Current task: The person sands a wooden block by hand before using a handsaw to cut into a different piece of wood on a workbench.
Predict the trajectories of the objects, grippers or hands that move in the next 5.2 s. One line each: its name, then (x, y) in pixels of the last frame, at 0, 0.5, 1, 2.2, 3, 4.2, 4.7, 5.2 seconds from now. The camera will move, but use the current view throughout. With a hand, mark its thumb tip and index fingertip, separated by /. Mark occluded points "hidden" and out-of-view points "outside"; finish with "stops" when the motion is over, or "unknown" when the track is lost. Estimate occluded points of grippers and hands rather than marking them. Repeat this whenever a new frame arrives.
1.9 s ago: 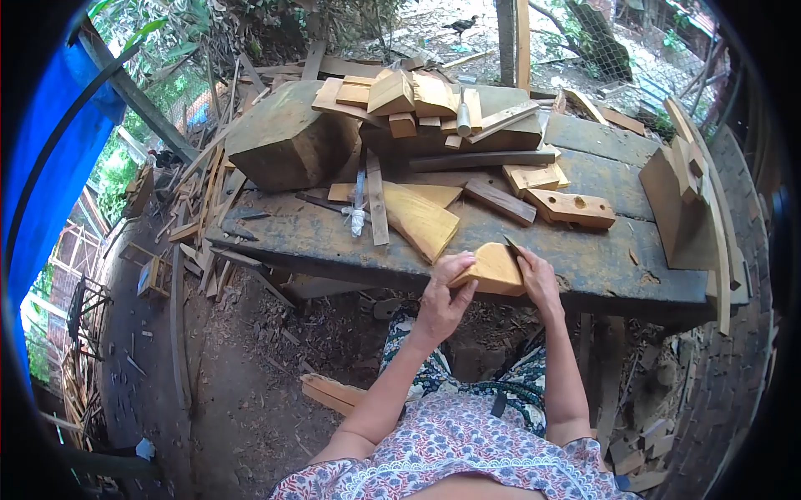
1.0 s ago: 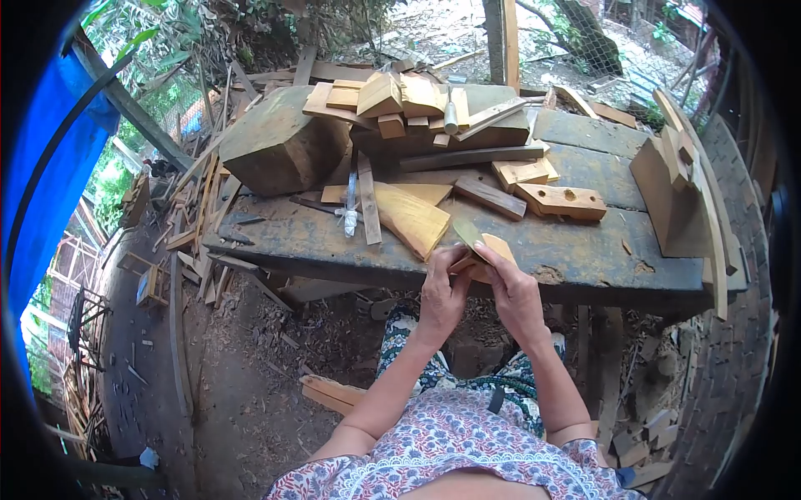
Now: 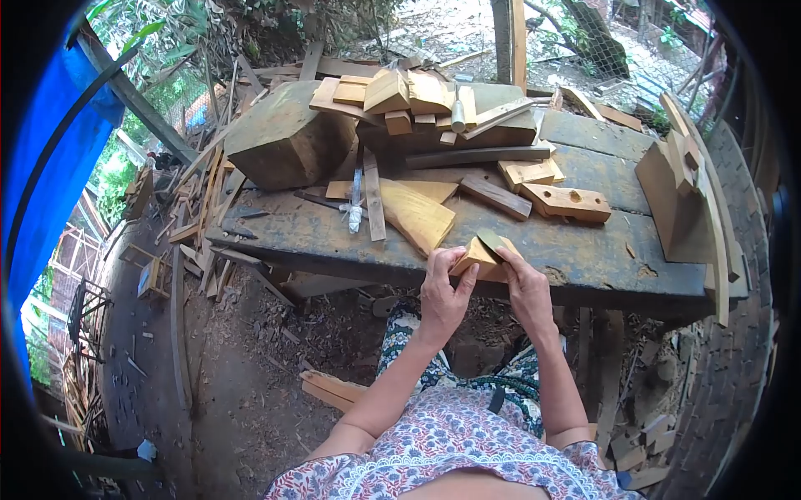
curved pointed wooden block: (479, 259) (483, 253) (498, 255) (465, 245) (480, 233) (487, 256) stops
round green sanding disc: (492, 242) (500, 233) (475, 232) (519, 219) (520, 237) (511, 249) (476, 240) (492, 246)
left hand: (476, 265)/(461, 250) (465, 257)/(454, 236) (476, 274)/(461, 246) (423, 248)/(430, 242) (445, 183)/(452, 198) (454, 274)/(476, 280) (458, 271)/(471, 276) (478, 264)/(485, 267)
right hand: (507, 267)/(501, 248) (514, 262)/(510, 245) (490, 263)/(482, 241) (526, 233)/(522, 221) (531, 250)/(525, 241) (518, 268)/(513, 256) (496, 254)/(484, 244) (500, 278)/(495, 259)

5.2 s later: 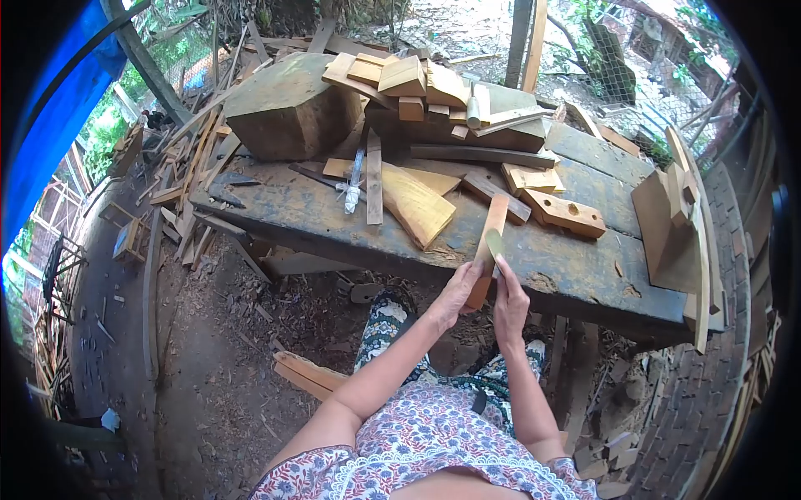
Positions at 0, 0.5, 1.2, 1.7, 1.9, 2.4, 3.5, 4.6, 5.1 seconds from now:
curved pointed wooden block: (487, 249) (481, 248) (481, 248) (497, 244) (494, 245) (489, 259) (484, 258) (466, 237) (475, 244)
round green sanding disc: (496, 245) (493, 246) (498, 245) (496, 267) (492, 264) (485, 283) (517, 233) (459, 249) (485, 240)
left hand: (480, 261)/(483, 266) (464, 257)/(472, 262) (470, 261)/(474, 265) (482, 264)/(482, 263) (447, 268)/(477, 277) (456, 271)/(476, 275) (447, 267)/(466, 273) (429, 238)/(455, 245) (454, 248)/(463, 250)
right hand: (500, 278)/(498, 259) (492, 274)/(495, 255) (500, 263)/(500, 246) (509, 299)/(507, 277) (501, 296)/(496, 276) (509, 301)/(492, 291) (531, 256)/(527, 242) (470, 280)/(465, 260) (487, 272)/(487, 248)

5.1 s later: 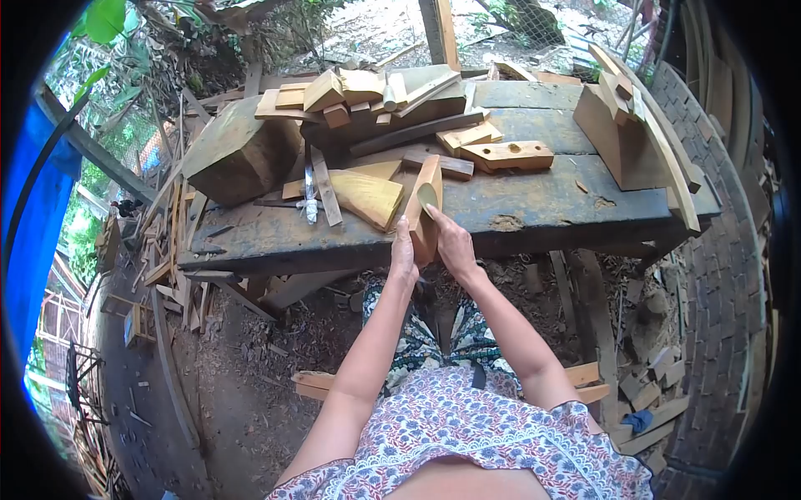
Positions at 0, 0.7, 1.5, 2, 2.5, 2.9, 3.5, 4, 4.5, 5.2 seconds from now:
curved pointed wooden block: (423, 206) (414, 211) (409, 226) (423, 210) (421, 214) (418, 213) (438, 215) (444, 214) (420, 205) (407, 216)
round green sanding disc: (428, 199) (422, 225) (412, 201) (443, 180) (423, 193) (437, 183) (429, 237) (418, 232) (425, 236) (418, 252)
left hand: (403, 215)/(416, 217) (386, 233)/(417, 226) (392, 239)/(416, 231) (395, 220)/(402, 227) (397, 217)/(404, 223) (398, 230)/(396, 246) (440, 261)/(384, 231) (440, 277)/(392, 239) (395, 231)/(426, 249) (384, 237)/(402, 238)
right hand: (441, 226)/(432, 205) (449, 244)/(432, 227) (432, 215)/(420, 203) (463, 201)/(448, 185) (445, 204)/(428, 197) (456, 200)/(438, 189) (452, 247)/(437, 243) (441, 239)/(428, 236) (447, 253)/(431, 240) (436, 274)/(421, 259)

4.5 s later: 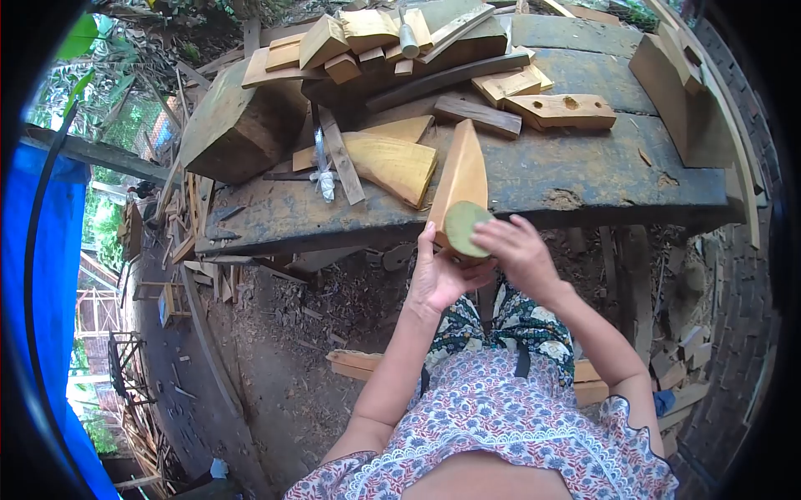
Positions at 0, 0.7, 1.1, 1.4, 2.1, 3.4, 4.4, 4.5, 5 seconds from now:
curved pointed wooden block: (461, 185) (444, 195) (447, 219) (446, 207) (630, 121) (645, 143) stops
round green sanding disc: (469, 229) (461, 250) (450, 193) (466, 144) (543, 254) (544, 278) (672, 158) stops
thin gray wooden slat: (340, 156) (340, 156) (340, 156) (340, 156) (340, 156) (334, 147) (486, 192) (486, 209) (342, 188)
wooden block with drilled holes: (562, 110) (562, 110) (562, 110) (562, 110) (562, 110) (562, 110) (556, 110) (554, 109) (541, 98)
left hand: (430, 225)/(468, 236) (417, 225)/(439, 220) (421, 236)/(443, 242) (418, 238)/(440, 242) (616, 118)/(610, 131) (368, 179)/(334, 175) (470, 244)/(457, 214) (467, 262)/(456, 230) (357, 242)/(336, 220)
right hand: (496, 250)/(477, 238) (482, 278)/(465, 263) (480, 214)/(459, 201) (492, 163)/(471, 152) (553, 269)/(549, 249) (557, 303)/(555, 286) (577, 143)/(586, 103) (563, 133)/(560, 89) (552, 135)/(558, 91)

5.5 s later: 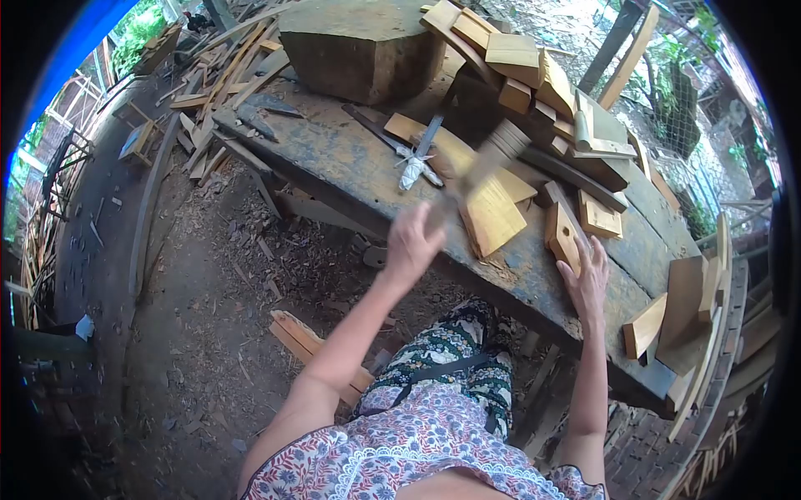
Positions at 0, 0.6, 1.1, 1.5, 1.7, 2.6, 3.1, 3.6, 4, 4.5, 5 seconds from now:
thin gray wooden slat: (476, 175) (462, 191) (606, 305) (613, 277) (601, 270) stops
wooden block with drilled holes: (566, 237) (572, 265) stops
saw blade with white wrapped handle: (428, 137) (478, 168) (613, 354) (614, 379) (629, 330) (617, 310) (612, 314) (609, 301) (606, 322) (606, 303) (607, 286)
left hand: (442, 228)/(428, 200) (459, 253)/(447, 242) (547, 310)/(546, 288) (572, 267)/(575, 237) (606, 261)/(600, 250) (604, 266)/(596, 259) stops
right hand: (565, 263)/(581, 238) (522, 302)/(509, 287) (577, 386)/(569, 376) (580, 418)/(599, 407) (605, 382)/(629, 369) (601, 371)/(617, 355) (596, 374)/(611, 358) (600, 353)/(607, 342) (592, 381)/(601, 370) (600, 353)/(603, 349) (604, 324)/(605, 325)

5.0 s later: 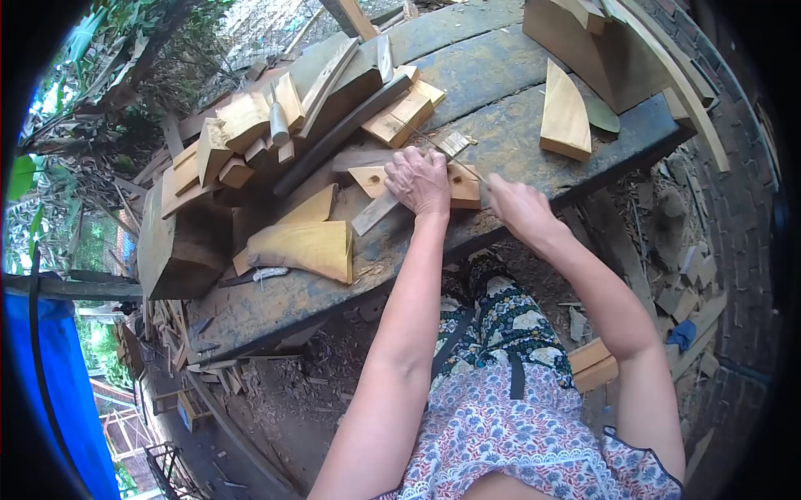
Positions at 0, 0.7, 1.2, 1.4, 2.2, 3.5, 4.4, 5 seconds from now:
saw blade with white wrapped handle: (459, 159) (478, 180) (456, 163) (485, 188) (460, 166) (455, 164) (479, 186) (475, 182)
right hand: (493, 193)/(500, 189) (531, 233)/(537, 229) (498, 193)/(501, 190) (536, 238)/(541, 235) (503, 205)/(508, 204) (485, 187)/(490, 185) (530, 236)/(537, 232) (529, 233)/(536, 230)

